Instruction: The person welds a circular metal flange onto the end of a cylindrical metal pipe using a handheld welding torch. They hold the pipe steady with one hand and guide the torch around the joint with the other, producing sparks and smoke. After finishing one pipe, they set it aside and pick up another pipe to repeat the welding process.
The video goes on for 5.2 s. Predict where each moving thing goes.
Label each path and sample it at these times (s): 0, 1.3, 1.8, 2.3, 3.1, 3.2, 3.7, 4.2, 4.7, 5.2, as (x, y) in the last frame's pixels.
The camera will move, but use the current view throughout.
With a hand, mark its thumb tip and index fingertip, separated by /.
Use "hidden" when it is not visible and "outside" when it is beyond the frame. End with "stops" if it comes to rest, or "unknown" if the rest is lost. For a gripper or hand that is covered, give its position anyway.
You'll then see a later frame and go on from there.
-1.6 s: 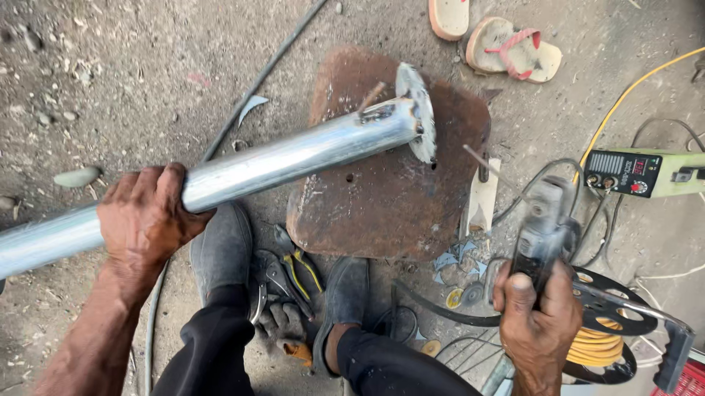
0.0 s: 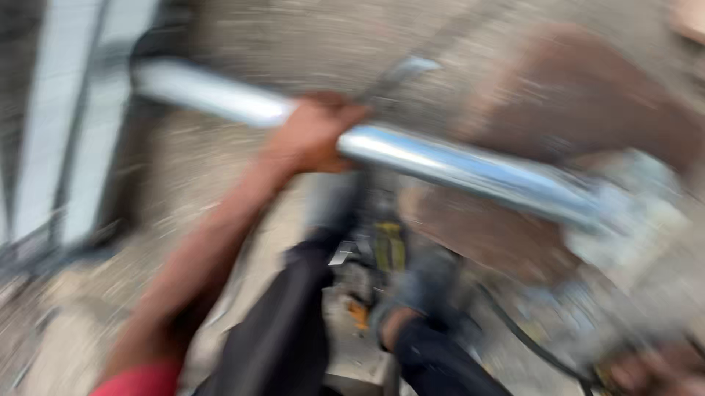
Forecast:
galvanized metal pipe with round flange: (391, 152) (378, 111) (381, 111) (378, 113) (382, 113) (381, 113) (379, 113) (386, 112) (383, 113) (390, 113)
left hand: (359, 161)/(380, 100) (380, 119)/(351, 85) (376, 114)/(352, 83) (379, 115)/(348, 87) (371, 114)/(348, 86) (365, 110)/(348, 85) (373, 118)/(347, 87) (370, 116)/(347, 86) (369, 109)/(348, 84) (373, 119)/(345, 87)
right hand: (686, 343)/(704, 337) (661, 303)/outside (670, 289)/outside (673, 290)/outside (657, 286)/outside (661, 287)/outside (691, 302)/(699, 296) (663, 288)/outside (660, 286)/outside (683, 334)/outside

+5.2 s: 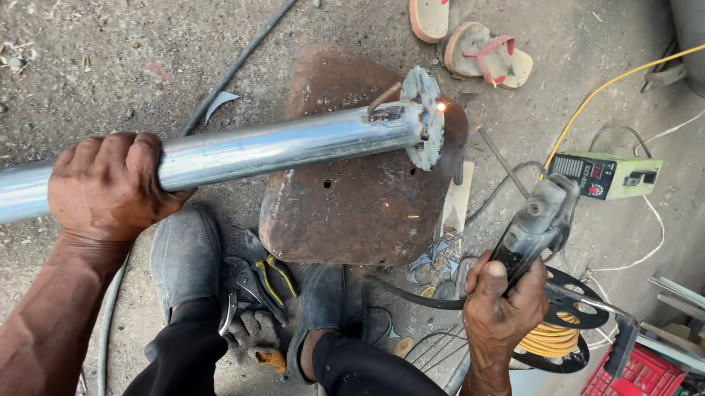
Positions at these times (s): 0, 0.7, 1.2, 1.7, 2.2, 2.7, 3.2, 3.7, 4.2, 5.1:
welding electrode holder with rod: (530, 234) (497, 221) (496, 218) (520, 237) (516, 246) (499, 227) (493, 217) (492, 212) (508, 218) (498, 227)
left hand: (204, 167)/(153, 144) (205, 171)/(150, 144) (201, 165)/(150, 146) (211, 167)/(156, 141) (191, 199)/(156, 155) (194, 196)/(157, 148) stops
right hand: (495, 260)/(506, 244) (468, 251)/(494, 226) (469, 246)/(497, 223) (488, 261)/(490, 253) (481, 273)/(496, 254) (473, 255)/(489, 235) (467, 246)/(494, 222) (466, 239)/(494, 217) (475, 249)/(481, 239) (470, 257)/(488, 235)

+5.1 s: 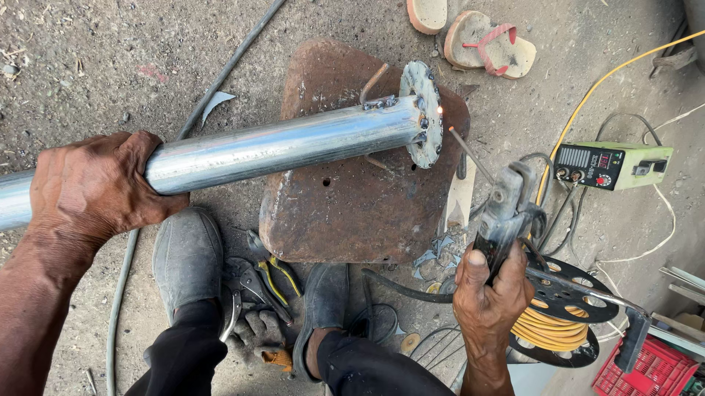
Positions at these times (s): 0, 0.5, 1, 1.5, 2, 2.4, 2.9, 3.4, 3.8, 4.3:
welding electrode holder with rod: (502, 222) (505, 232) (496, 210) (495, 204) (497, 204) (517, 215) (521, 221) (503, 213) (495, 207) (493, 202)
left hand: (194, 195)/(155, 149) (187, 194)/(157, 154) (181, 191)/(150, 151) (185, 194)/(152, 141) (186, 194)/(158, 138) (186, 175)/(155, 148) (183, 186)/(153, 139) (180, 193)/(155, 157) (182, 194)/(156, 153) (192, 190)/(167, 143)
right hand: (475, 253)/(493, 231) (474, 259)/(495, 239) (468, 238)/(496, 214) (467, 230)/(500, 209) (470, 232)/(500, 210) (481, 242)/(504, 219) (488, 250)/(507, 229) (471, 242)/(495, 221) (468, 233)/(500, 209) (467, 227)/(501, 207)

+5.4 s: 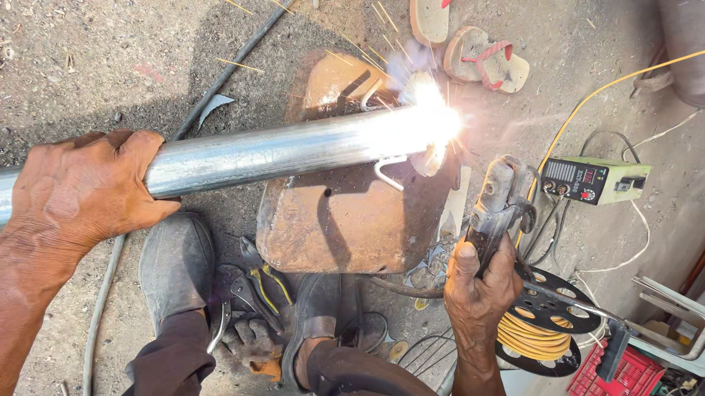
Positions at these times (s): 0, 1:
right hand: (462, 243)/(493, 227) (472, 255)/(492, 235)

